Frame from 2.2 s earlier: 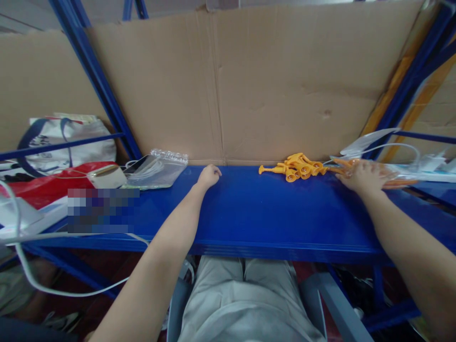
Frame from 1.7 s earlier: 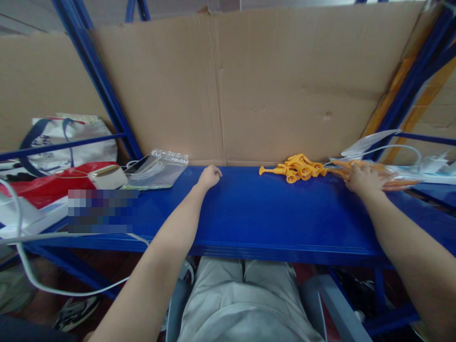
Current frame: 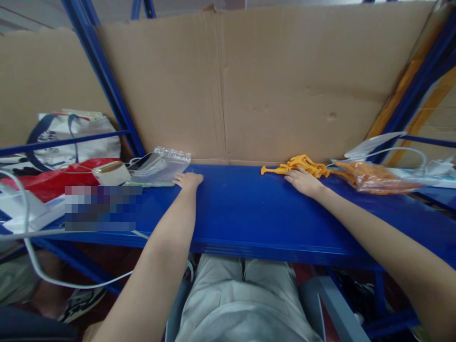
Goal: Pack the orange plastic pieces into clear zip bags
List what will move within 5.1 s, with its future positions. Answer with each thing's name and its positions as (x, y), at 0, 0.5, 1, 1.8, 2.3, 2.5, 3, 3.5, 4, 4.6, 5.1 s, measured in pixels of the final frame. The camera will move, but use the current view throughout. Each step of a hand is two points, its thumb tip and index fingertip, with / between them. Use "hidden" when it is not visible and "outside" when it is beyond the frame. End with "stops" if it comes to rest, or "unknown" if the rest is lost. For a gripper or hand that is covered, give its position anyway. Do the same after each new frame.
clear zip bag: hidden hidden (171, 163) (242, 152) (243, 166) (240, 174) (233, 175) (233, 175) (231, 176) (229, 175) (228, 174)
stack of clear zip bags: (165, 167) (164, 167) (165, 171) (178, 172) (178, 172) (178, 172) (177, 174) (171, 173) stops
left hand: (198, 176)/(184, 174) (197, 175)/(185, 174) (199, 170)/(187, 162) (232, 174)/(239, 176) (233, 173)/(231, 180) (223, 170)/(223, 172) (209, 174)/(201, 173) (203, 170)/(197, 171) (224, 175)/(223, 171) (224, 176)/(219, 173) (223, 175)/(217, 172)
right hand: (290, 179)/(284, 180) (285, 179)/(282, 174) (289, 177)/(282, 179) (288, 177)/(282, 179) (286, 173)/(280, 173) (283, 172)/(278, 166) (282, 174)/(279, 167) (282, 174)/(279, 171) (283, 174)/(280, 166) (283, 174)/(282, 165) (285, 174)/(283, 168)

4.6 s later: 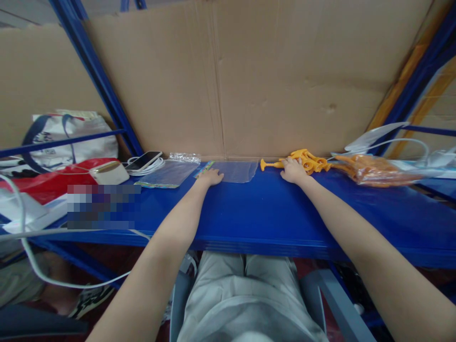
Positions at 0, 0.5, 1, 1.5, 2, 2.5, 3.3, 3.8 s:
clear zip bag: (228, 172) (227, 171) (227, 172) (227, 172) (227, 172) (225, 172) (230, 172) (240, 173)
orange plastic piece: (274, 164) (274, 165) (270, 155) (265, 173) (259, 173) (256, 174) (256, 175) (247, 179)
left hand: (223, 173)/(218, 170) (223, 172)/(216, 170) (225, 173)/(215, 169) (225, 174)/(215, 170) (228, 174)/(225, 166) (243, 181)/(240, 180) (250, 179)/(253, 179) (219, 170)/(212, 163)
right hand: (283, 170)/(281, 160) (285, 170)/(283, 163) (277, 163)/(277, 159) (273, 176)/(269, 172) (265, 174)/(263, 172) (263, 174)/(261, 172) (257, 177)/(254, 176) (254, 184)/(254, 184)

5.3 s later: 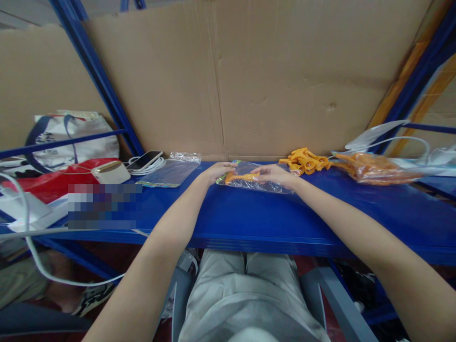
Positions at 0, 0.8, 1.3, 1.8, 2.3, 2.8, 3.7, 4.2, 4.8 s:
clear zip bag: (253, 177) (248, 174) (236, 171) (235, 173) (236, 172) (239, 173) (252, 178) (257, 181) (255, 179)
orange plastic piece: (241, 178) (236, 177) (228, 174) (228, 174) (228, 174) (228, 174) (244, 182) (247, 187) (248, 185)
orange plastic piece: hidden hidden (287, 162) (281, 166) (277, 158) (264, 171) (261, 175) (255, 176) (254, 175)
left hand: (234, 170)/(239, 166) (228, 169)/(230, 166) (216, 169)/(214, 161) (225, 169)/(226, 173) (225, 169)/(227, 173) (229, 169)/(230, 172) (241, 171)/(243, 167) (245, 167)/(251, 167) (236, 166)/(242, 168)
right hand: (253, 180)/(249, 175) (255, 181)/(248, 175) (289, 164)/(292, 165) (284, 172)/(285, 170) (281, 160)/(282, 155) (268, 173)/(267, 172) (262, 178)/(260, 177) (258, 178)/(253, 175) (265, 177)/(262, 169)

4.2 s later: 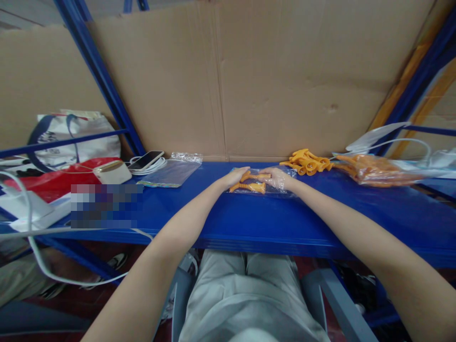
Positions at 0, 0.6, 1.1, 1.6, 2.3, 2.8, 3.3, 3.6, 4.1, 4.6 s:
orange plastic piece: (256, 177) (255, 175) (250, 173) (248, 173) stops
left hand: (246, 167)/(252, 168) (237, 167)/(242, 168) (236, 164)/(241, 167) (237, 164)/(241, 167) (238, 165)/(241, 171) (235, 170)/(237, 173) stops
right hand: (259, 179)/(254, 176) (265, 178)/(263, 170) (262, 178)/(264, 173) (259, 178)/(259, 176) (255, 189)/(255, 184) (260, 176)/(264, 173) (259, 177)/(263, 180) (262, 176)/(263, 180) (257, 177)/(262, 182) (255, 179)/(260, 185)

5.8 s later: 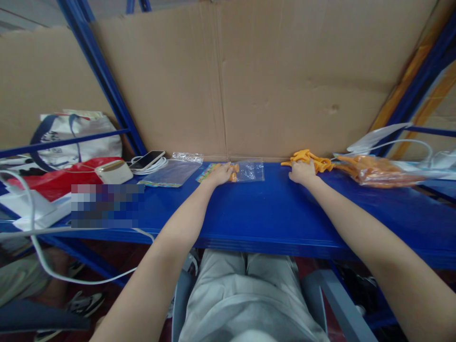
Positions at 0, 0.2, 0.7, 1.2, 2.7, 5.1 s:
clear zip bag: (234, 172) (235, 172) (234, 173) (234, 172) (240, 182) hidden
orange plastic piece: (234, 168) (234, 168) (234, 169) (234, 169) (238, 177) hidden
orange plastic piece: (289, 164) (289, 164) (276, 169) (271, 171) (263, 174) (248, 173)
left hand: (231, 167)/(230, 164) (231, 168)/(232, 166) (231, 169)/(231, 166) (231, 169)/(232, 166) (236, 170)/(237, 176) unknown
right hand: (290, 171)/(292, 165) (289, 172)/(289, 167) (282, 173)/(271, 166) (274, 175)/(270, 165) (268, 174)/(265, 174) (261, 181)/(256, 170)

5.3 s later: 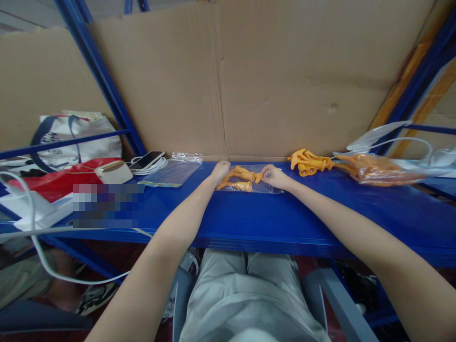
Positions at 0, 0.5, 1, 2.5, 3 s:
left hand: (229, 165)/(233, 166) (231, 169)/(235, 169) (235, 173)/(241, 174) (226, 176)/(231, 176) (227, 176)/(230, 176)
right hand: (262, 179)/(260, 173) (263, 179)/(254, 172) (252, 186)/(249, 187) (298, 164)/(300, 161) (282, 154)/(284, 156)

